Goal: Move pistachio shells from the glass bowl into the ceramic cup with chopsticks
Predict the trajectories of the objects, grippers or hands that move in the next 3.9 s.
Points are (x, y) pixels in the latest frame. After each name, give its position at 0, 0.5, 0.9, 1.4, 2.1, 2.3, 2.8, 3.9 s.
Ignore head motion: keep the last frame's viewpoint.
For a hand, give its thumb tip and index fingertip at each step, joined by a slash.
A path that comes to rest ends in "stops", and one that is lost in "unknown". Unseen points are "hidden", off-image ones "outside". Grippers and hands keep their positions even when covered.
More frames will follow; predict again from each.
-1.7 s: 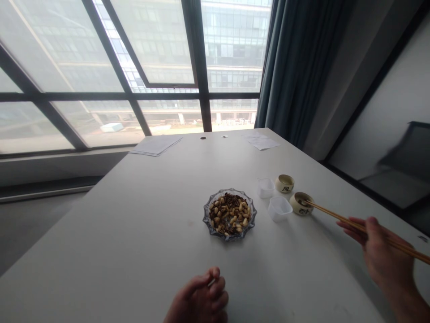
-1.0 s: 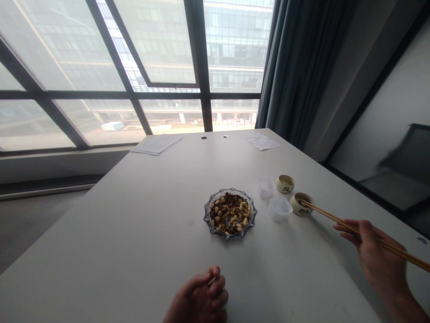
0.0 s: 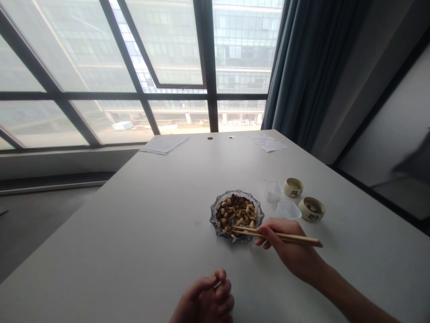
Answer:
pair of wooden chopsticks: (277, 236) (280, 232) (275, 230) (285, 221) (385, 232) (385, 242) (393, 247) (268, 232)
right hand: (260, 228)/(259, 243) (262, 226)/(261, 240) (259, 223)/(259, 237) (274, 208)/(267, 217) (403, 221)/(385, 228) (386, 227)/(371, 233) (399, 236)/(384, 238) (260, 224)/(254, 232)

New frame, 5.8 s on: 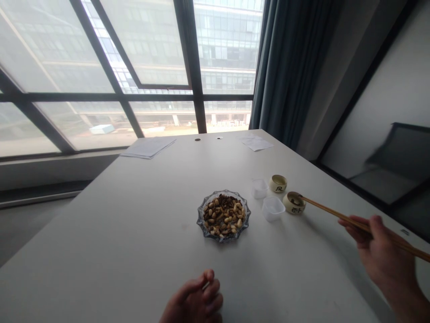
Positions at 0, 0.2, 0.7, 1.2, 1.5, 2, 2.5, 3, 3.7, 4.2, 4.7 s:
pair of wooden chopsticks: hidden (363, 231) (316, 225) (251, 230) (250, 233) (252, 230) (248, 233) (247, 236) (246, 229) (249, 228) (245, 228)

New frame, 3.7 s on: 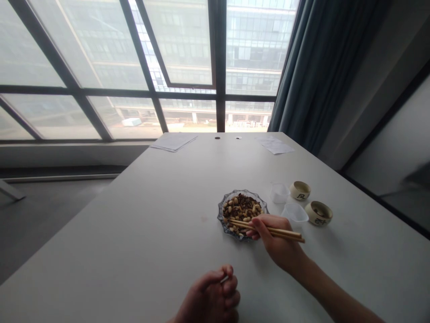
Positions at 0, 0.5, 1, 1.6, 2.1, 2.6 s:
pair of wooden chopsticks: (267, 231) (271, 230) (267, 229) (267, 235) (276, 236) (275, 229)
right hand: (252, 220)/(250, 234) (255, 221)/(254, 235) (250, 223)/(251, 237) (252, 229)/(255, 244) (261, 229)/(258, 239) (264, 221)/(259, 229)

